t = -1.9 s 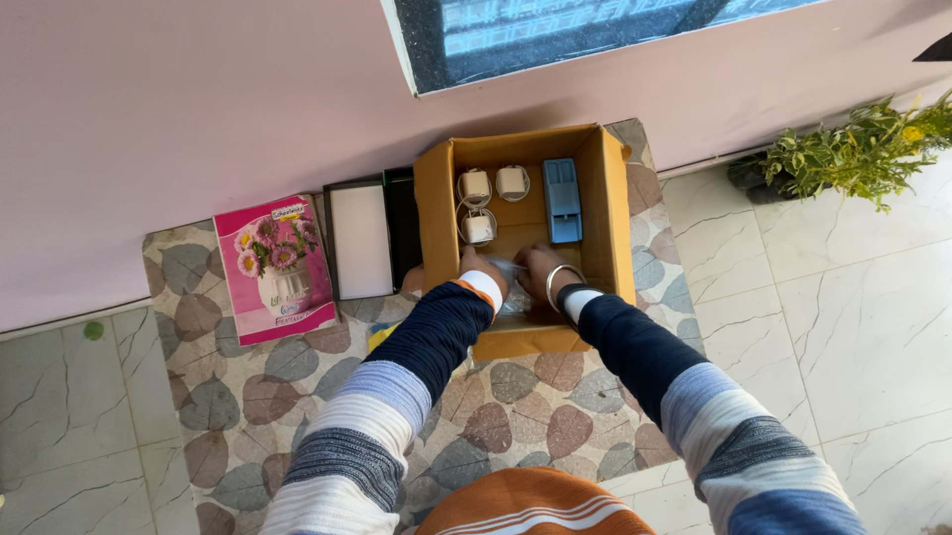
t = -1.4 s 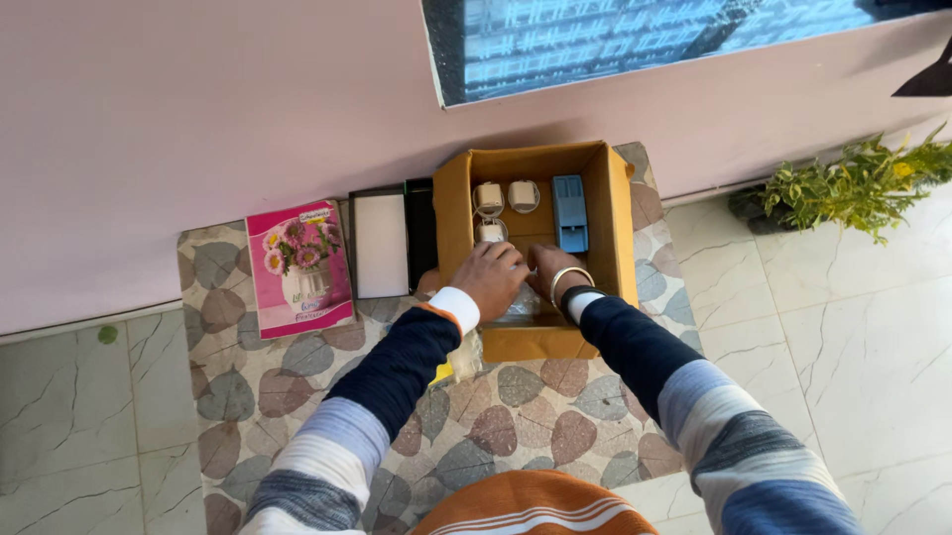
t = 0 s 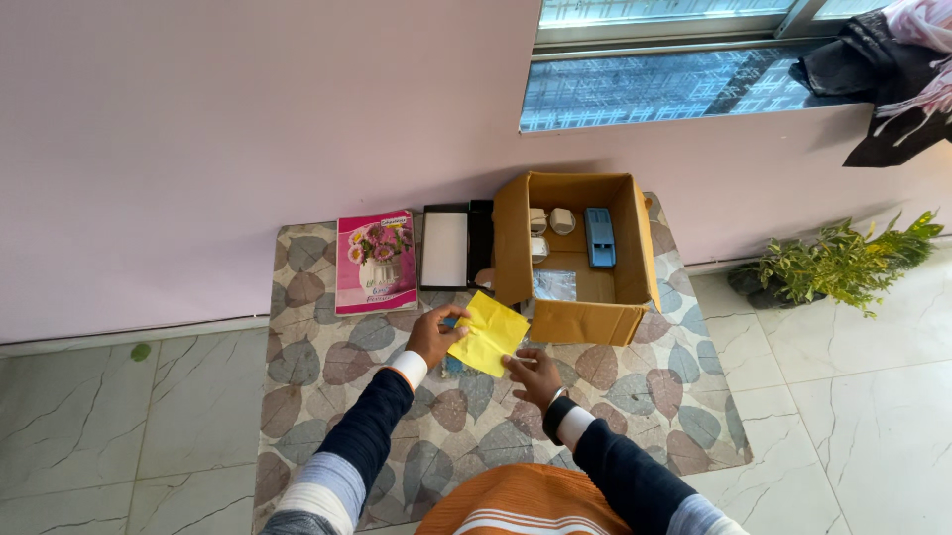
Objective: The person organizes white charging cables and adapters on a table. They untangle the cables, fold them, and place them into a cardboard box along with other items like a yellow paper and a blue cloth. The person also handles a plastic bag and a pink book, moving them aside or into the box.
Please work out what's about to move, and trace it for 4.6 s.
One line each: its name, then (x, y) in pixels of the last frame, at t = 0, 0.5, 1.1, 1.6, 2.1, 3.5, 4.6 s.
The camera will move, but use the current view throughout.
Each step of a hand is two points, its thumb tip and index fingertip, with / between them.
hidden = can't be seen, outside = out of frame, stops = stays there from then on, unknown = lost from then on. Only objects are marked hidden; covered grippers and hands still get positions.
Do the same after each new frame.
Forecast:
yellow paper sheet: (488, 333) (507, 336) (522, 344) (532, 325) (530, 329) (530, 319) (563, 299)
left hand: (467, 330)/(467, 315) (488, 345)/(483, 325) (497, 339)/(495, 332) (502, 337)/(500, 328) (505, 333)/(507, 322) (494, 326)/(495, 313) (539, 297)/(539, 265)
right hand: (508, 359)/(518, 354) (531, 341)/(538, 334) (548, 348)/(548, 335) (560, 329)/(558, 315) (564, 321)/(562, 314) (560, 321)/(560, 305) (567, 297)/(568, 281)

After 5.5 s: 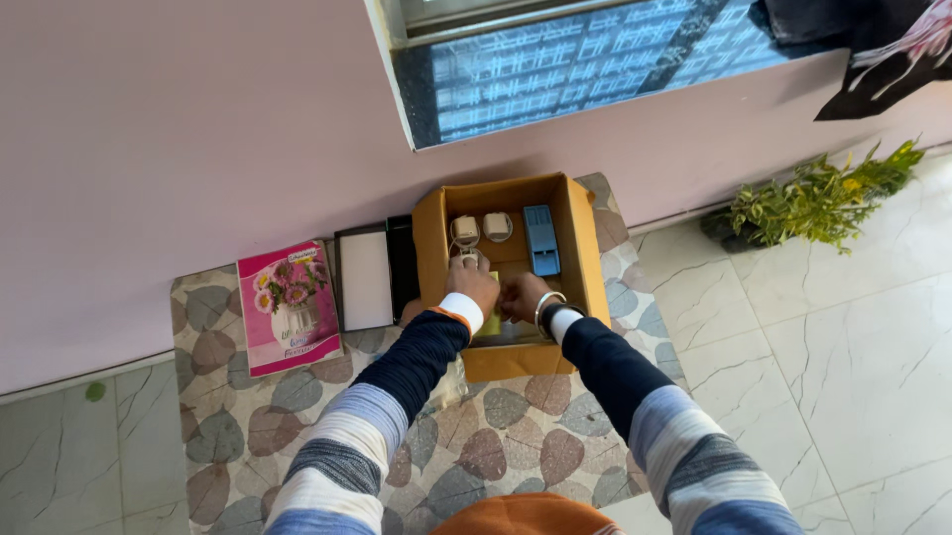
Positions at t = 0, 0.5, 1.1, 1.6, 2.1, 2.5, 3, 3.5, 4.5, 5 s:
clear plastic bag with black print: (449, 389) (449, 389) (449, 389) (449, 389) (447, 371) (445, 377) (418, 383) (440, 360) (464, 337) (472, 343)
left hand: (482, 293)/(481, 283) (485, 316)/(479, 308) (481, 324)/(476, 315) (493, 321)/(492, 306) (425, 377)/(427, 351) (419, 382)/(424, 373) (388, 352)/(390, 350) (380, 351)/(384, 339) (433, 361)/(429, 346) (439, 341)/(416, 324)
right hand: (502, 307)/(502, 304) (509, 323)/(491, 309) (513, 341)/(498, 336) (510, 308)/(500, 306) (462, 340)/(458, 331) (458, 377)/(453, 368) (454, 382)/(451, 360) (464, 369)/(475, 334) (489, 353)/(491, 335) (499, 327)/(501, 320)

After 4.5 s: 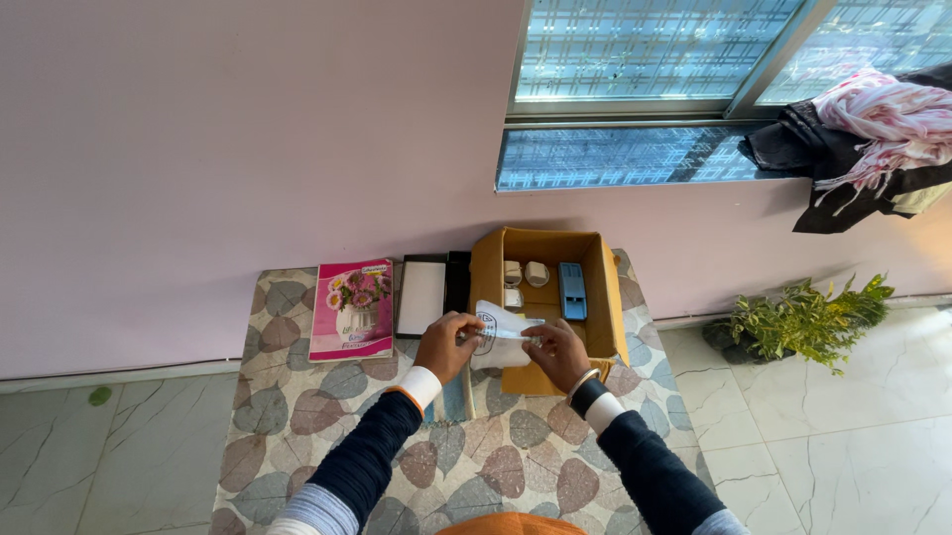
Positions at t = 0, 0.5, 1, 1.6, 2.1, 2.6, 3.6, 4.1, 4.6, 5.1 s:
clear plastic bag with black print: (503, 336) (509, 342) (531, 320) (549, 300) (535, 342) (528, 333) (526, 345) (520, 341) (532, 345) (531, 321)
left hand: (482, 340)/(480, 327) (490, 321)/(473, 307) (513, 325)/(512, 287) (520, 318)/(524, 286) (527, 327)/(528, 326) (512, 355)/(510, 348) (505, 375)/(502, 369) (511, 380)/(505, 377) (520, 363)/(516, 364) (527, 313)/(521, 307)
right hand: (524, 347)/(526, 334) (533, 328)/(534, 326) (555, 333)/(576, 301) (567, 312)/(568, 293) (539, 352)/(539, 335) (543, 372)/(530, 350) (547, 374)/(524, 365) (536, 376)/(528, 371) (547, 355)/(531, 351) (526, 306)/(525, 299)

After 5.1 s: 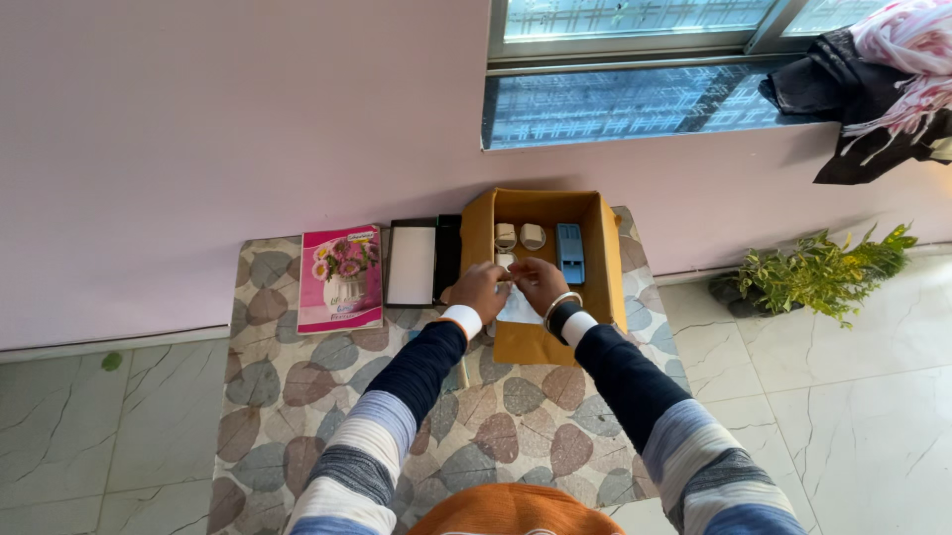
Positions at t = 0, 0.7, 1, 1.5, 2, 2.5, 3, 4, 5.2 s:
blue and cream striped cloth: (455, 376) (455, 376) (439, 343) (434, 367) (473, 343) (487, 355) (492, 325) (498, 312) (499, 321)
left hand: (512, 285)/(506, 279) (442, 380)/(447, 363) (435, 369)/(443, 362) (440, 335)/(437, 336) (466, 311)/(463, 302) (489, 329)/(487, 292) (490, 295)/(478, 283) (482, 283)/(481, 273) (488, 282)/(492, 266)
right hand: (512, 277)/(512, 270) (458, 349)/(452, 343) (467, 380)/(458, 366) (464, 339)/(464, 331) (476, 326)/(483, 311) (502, 308)/(501, 305) (520, 315)/(522, 294) (532, 282)/(537, 273) (507, 301)/(511, 290)

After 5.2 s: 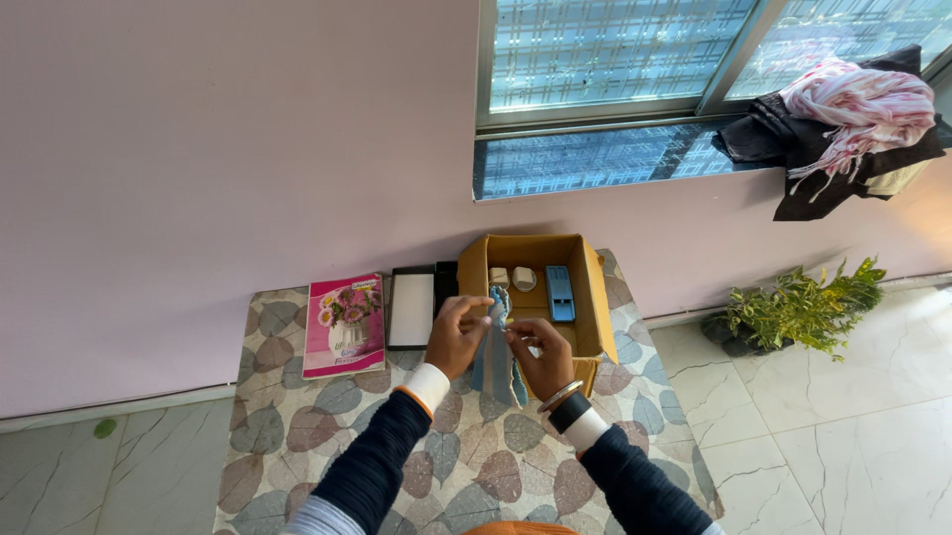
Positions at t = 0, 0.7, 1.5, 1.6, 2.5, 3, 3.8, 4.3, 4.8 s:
blue and cream striped cloth: (500, 349) (510, 349) (498, 328) (492, 325) (488, 333) (490, 335) (489, 344) (495, 337) (492, 327)
left hand: (489, 318)/(491, 303) (471, 325)/(464, 315) (492, 302)/(475, 262) (486, 299)/(470, 259) (465, 321)/(464, 306) (467, 329)/(463, 311) (469, 354)/(467, 335) (476, 312)/(469, 313) (478, 305)/(457, 284)
right hand: (508, 335)/(511, 325) (535, 327)/(536, 320) (535, 321)/(535, 298) (520, 330)/(519, 311) (519, 320)/(519, 308) (517, 329)/(526, 303) (515, 330)/(512, 315) (523, 308)/(523, 291) (511, 331)/(516, 291)

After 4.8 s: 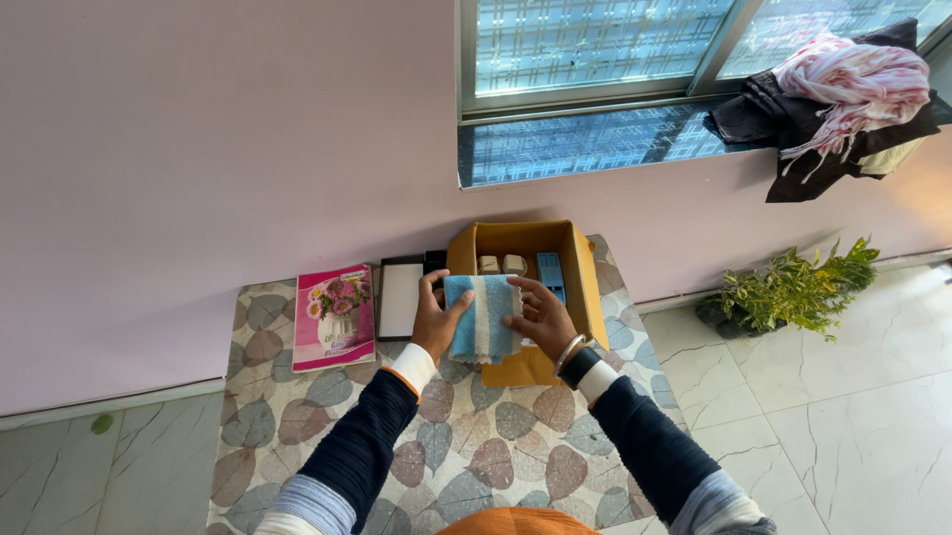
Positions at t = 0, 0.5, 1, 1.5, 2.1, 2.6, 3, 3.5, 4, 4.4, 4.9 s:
blue and cream striped cloth: (483, 317) (523, 293) (530, 324) (534, 344) (530, 339) (530, 341) (534, 341) (559, 319) stops
open cardboard box: (525, 299) (525, 299) (525, 299) (525, 299) (525, 299) (525, 299) (525, 299) (525, 299) (532, 292) (551, 288) (571, 284)
left hand: (470, 295)/(448, 275) (507, 294)/(504, 268) (518, 319)/(513, 306) (526, 344)/(521, 338) (523, 350)/(530, 341) (524, 364)/(529, 349) (528, 354)/(531, 341) (460, 337)/(458, 325) (472, 328)/(463, 317) (527, 316)/(502, 291) (540, 314)/(516, 294)
right hand: (503, 321)/(508, 280) (541, 302)/(543, 273) (539, 324)/(540, 306) (548, 331)/(547, 322) (550, 343)/(542, 321) (549, 371)/(525, 334) (538, 353)/(530, 328) (510, 345)/(513, 327) (520, 360)/(530, 355) (539, 353)/(547, 346) (549, 351)/(557, 346)

